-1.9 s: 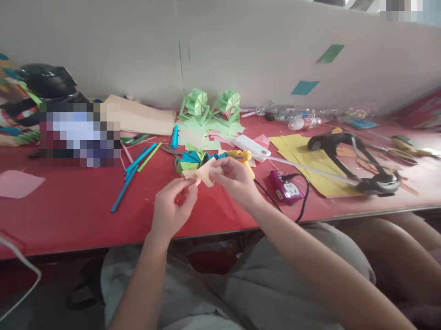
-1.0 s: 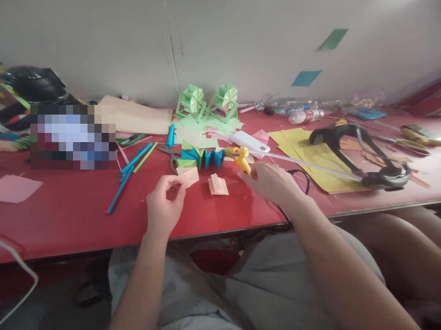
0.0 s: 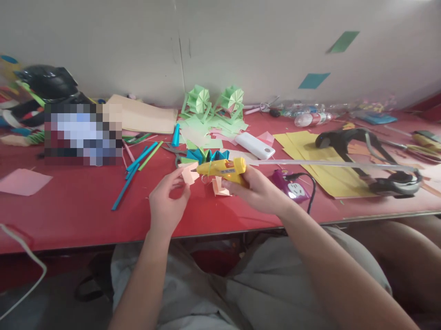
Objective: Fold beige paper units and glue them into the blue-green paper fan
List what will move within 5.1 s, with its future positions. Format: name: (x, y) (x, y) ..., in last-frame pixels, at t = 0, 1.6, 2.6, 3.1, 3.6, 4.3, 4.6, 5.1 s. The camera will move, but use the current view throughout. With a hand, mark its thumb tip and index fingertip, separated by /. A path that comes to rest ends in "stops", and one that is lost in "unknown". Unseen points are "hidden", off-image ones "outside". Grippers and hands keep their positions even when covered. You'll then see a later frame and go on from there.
folded beige paper unit: (220, 187) (220, 187) (220, 187) (222, 185) (220, 185) (216, 186) (214, 186) (208, 184)

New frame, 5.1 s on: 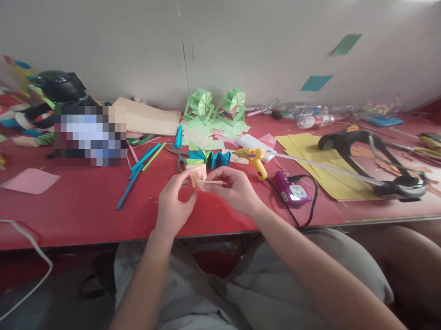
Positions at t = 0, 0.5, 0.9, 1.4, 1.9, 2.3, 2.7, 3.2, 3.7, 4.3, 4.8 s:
folded beige paper unit: (209, 184) (208, 182) (208, 182) (208, 182) (206, 181) (201, 180) (200, 179) (200, 180) (200, 180) (199, 180) (194, 181)
left hand: (195, 188)/(194, 170) (195, 190)/(197, 170) (197, 190)/(195, 170) (197, 189)/(197, 171) (196, 188)/(194, 173) (195, 186)/(188, 175) (197, 188)/(188, 179) (199, 188)/(190, 174) (198, 188)/(190, 178) (197, 188)/(190, 175) (192, 183)/(183, 177)
right hand: (203, 185)/(207, 183) (205, 180)/(206, 178) (204, 178)/(206, 177) (203, 179)/(205, 177) (204, 179)/(203, 177) (204, 180)/(201, 178) (199, 182)/(194, 183) (200, 179)/(195, 183) (200, 181)/(194, 186) (198, 183)/(192, 186) (204, 180)/(196, 180)

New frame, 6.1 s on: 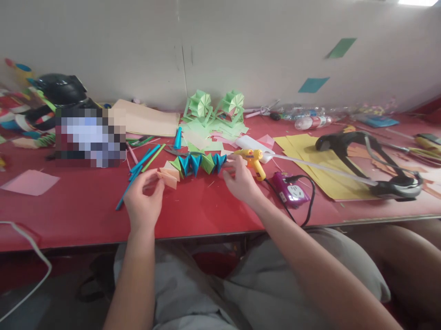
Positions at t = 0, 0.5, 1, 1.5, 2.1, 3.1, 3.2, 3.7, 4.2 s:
folded beige paper unit: (167, 180) (167, 182) (165, 183) (169, 183) (188, 177) (199, 173) stops
blue-green folded paper fan: (196, 165) (194, 165) (192, 165) (187, 165) (196, 166) (205, 167) (205, 167) (209, 169) (215, 170)
left hand: (163, 179)/(159, 170) (162, 185)/(158, 182) (161, 186)/(151, 177) (166, 183)/(154, 181) (183, 184)/(183, 179) (203, 192)/(206, 181) (202, 190)/(202, 183) (199, 187)/(200, 187) (197, 185)/(202, 178)
right hand: (225, 173)/(226, 159) (220, 172)/(218, 165) (222, 171)/(223, 163) (211, 173)/(213, 177) (213, 177)/(217, 180) (211, 186)/(208, 187) (211, 186)/(208, 187) (230, 187)/(236, 193) (249, 169)/(257, 165)

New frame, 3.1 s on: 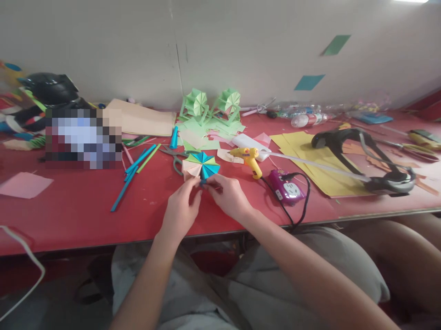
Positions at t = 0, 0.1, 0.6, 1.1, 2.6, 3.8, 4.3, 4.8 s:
yellow hot glue gun: (250, 157) (250, 157) (250, 157) (248, 156) (223, 174) (223, 180) (236, 172) (250, 150)
blue-green folded paper fan: (201, 166) (201, 166) (205, 169) (211, 169) (211, 163) (212, 166) (211, 164) (214, 168)
left hand: (199, 191)/(202, 180) (198, 189)/(198, 183) (195, 186)/(196, 187) (193, 185)/(198, 177) (194, 185)/(193, 169) (193, 186)/(191, 168) stops
right hand: (207, 186)/(204, 186) (207, 185)/(204, 186) (226, 186)/(232, 192) (246, 167)/(253, 164) (227, 187)/(221, 185) (229, 189)/(229, 191) (240, 182)/(231, 179) (246, 161)/(250, 157)

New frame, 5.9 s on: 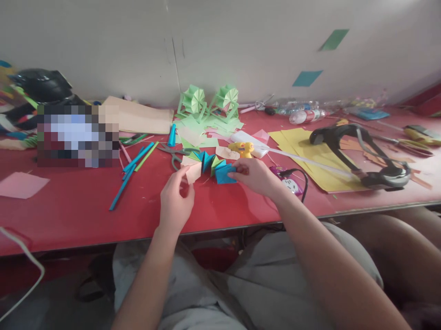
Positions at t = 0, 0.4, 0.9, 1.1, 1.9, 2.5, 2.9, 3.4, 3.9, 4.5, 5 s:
blue-green folded paper fan: (208, 166) (203, 165) (203, 164) (203, 164) (203, 164) (202, 166) (204, 172) (204, 172) (209, 181) (207, 179) (210, 177)
left hand: (189, 184)/(189, 168) (191, 185)/(194, 167) (191, 186)/(195, 168) (192, 186)/(197, 167) (196, 186)/(203, 166) (188, 184)/(192, 168) (186, 181)/(188, 174) (183, 181)/(186, 178) (186, 184)/(188, 182) (189, 184)/(192, 184) (198, 179)/(202, 175)
right hand: (229, 174)/(231, 174) (212, 174)/(216, 178) (214, 177)/(214, 181) (208, 180)/(208, 185) (205, 179)/(201, 186) (203, 191)/(202, 200) (218, 171)/(213, 160) (215, 173)/(213, 162) (211, 173)/(211, 161) (212, 167)/(210, 153) (211, 177)/(203, 180)

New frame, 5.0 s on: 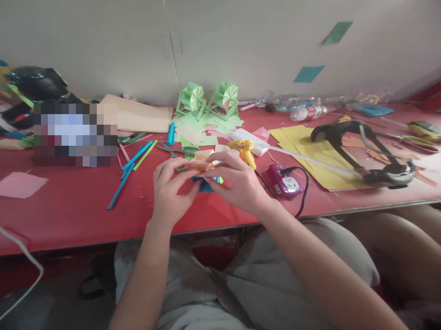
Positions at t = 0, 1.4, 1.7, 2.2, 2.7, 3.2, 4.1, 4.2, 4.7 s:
blue-green folded paper fan: (209, 176) (205, 151) (204, 151) (204, 149) (192, 151) (198, 157) (206, 149) (200, 147) (204, 149)
left hand: (197, 178)/(201, 173) (186, 162)/(184, 155) (186, 156)/(185, 158) (187, 158)/(185, 159) (173, 153)/(174, 153) (179, 157)/(181, 155) (191, 156)/(187, 161) (185, 153)/(183, 158) (187, 155)/(186, 155)
right hand: (210, 176)/(201, 179) (224, 159)/(224, 160) (220, 159)/(219, 159) (222, 160)/(219, 164) (216, 162)/(214, 156) (219, 163)/(218, 170) (213, 162)/(214, 168) (215, 161)/(214, 165) (220, 158)/(223, 167)

